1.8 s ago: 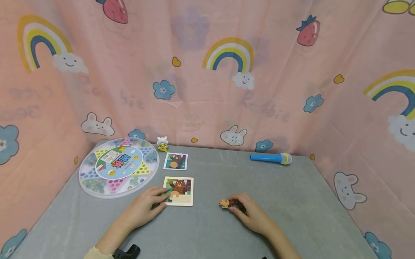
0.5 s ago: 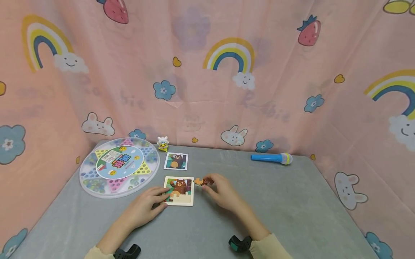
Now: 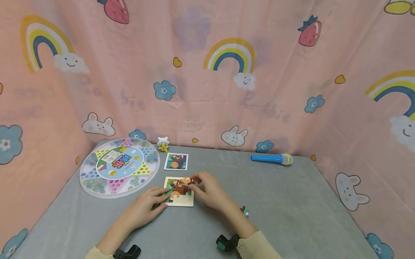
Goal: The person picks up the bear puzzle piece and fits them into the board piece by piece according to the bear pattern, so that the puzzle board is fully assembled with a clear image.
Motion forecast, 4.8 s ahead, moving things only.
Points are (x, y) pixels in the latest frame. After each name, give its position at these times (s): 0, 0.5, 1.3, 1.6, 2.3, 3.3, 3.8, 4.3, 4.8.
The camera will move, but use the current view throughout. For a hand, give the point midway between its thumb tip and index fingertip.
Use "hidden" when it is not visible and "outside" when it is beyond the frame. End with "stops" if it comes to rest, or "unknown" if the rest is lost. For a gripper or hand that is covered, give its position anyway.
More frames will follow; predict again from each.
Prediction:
orange and brown bear puzzle piece: (188, 181) (182, 186) (178, 197) stops
right hand: (196, 182) (191, 188) (187, 198) (187, 198) (186, 198) (186, 198) (187, 196) (193, 188) (222, 189)

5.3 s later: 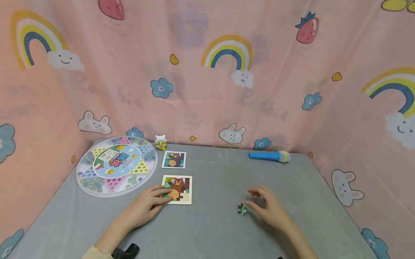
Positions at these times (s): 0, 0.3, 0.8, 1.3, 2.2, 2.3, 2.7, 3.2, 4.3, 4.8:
green and brown bear puzzle piece: (243, 209) (243, 209) (243, 209) (242, 209) (242, 208) (242, 208) (243, 206) (234, 193) (186, 195) (186, 197)
right hand: (250, 195) (252, 201) (249, 210) (249, 209) (248, 209) (248, 209) (249, 205) (240, 194) (192, 196) (193, 197)

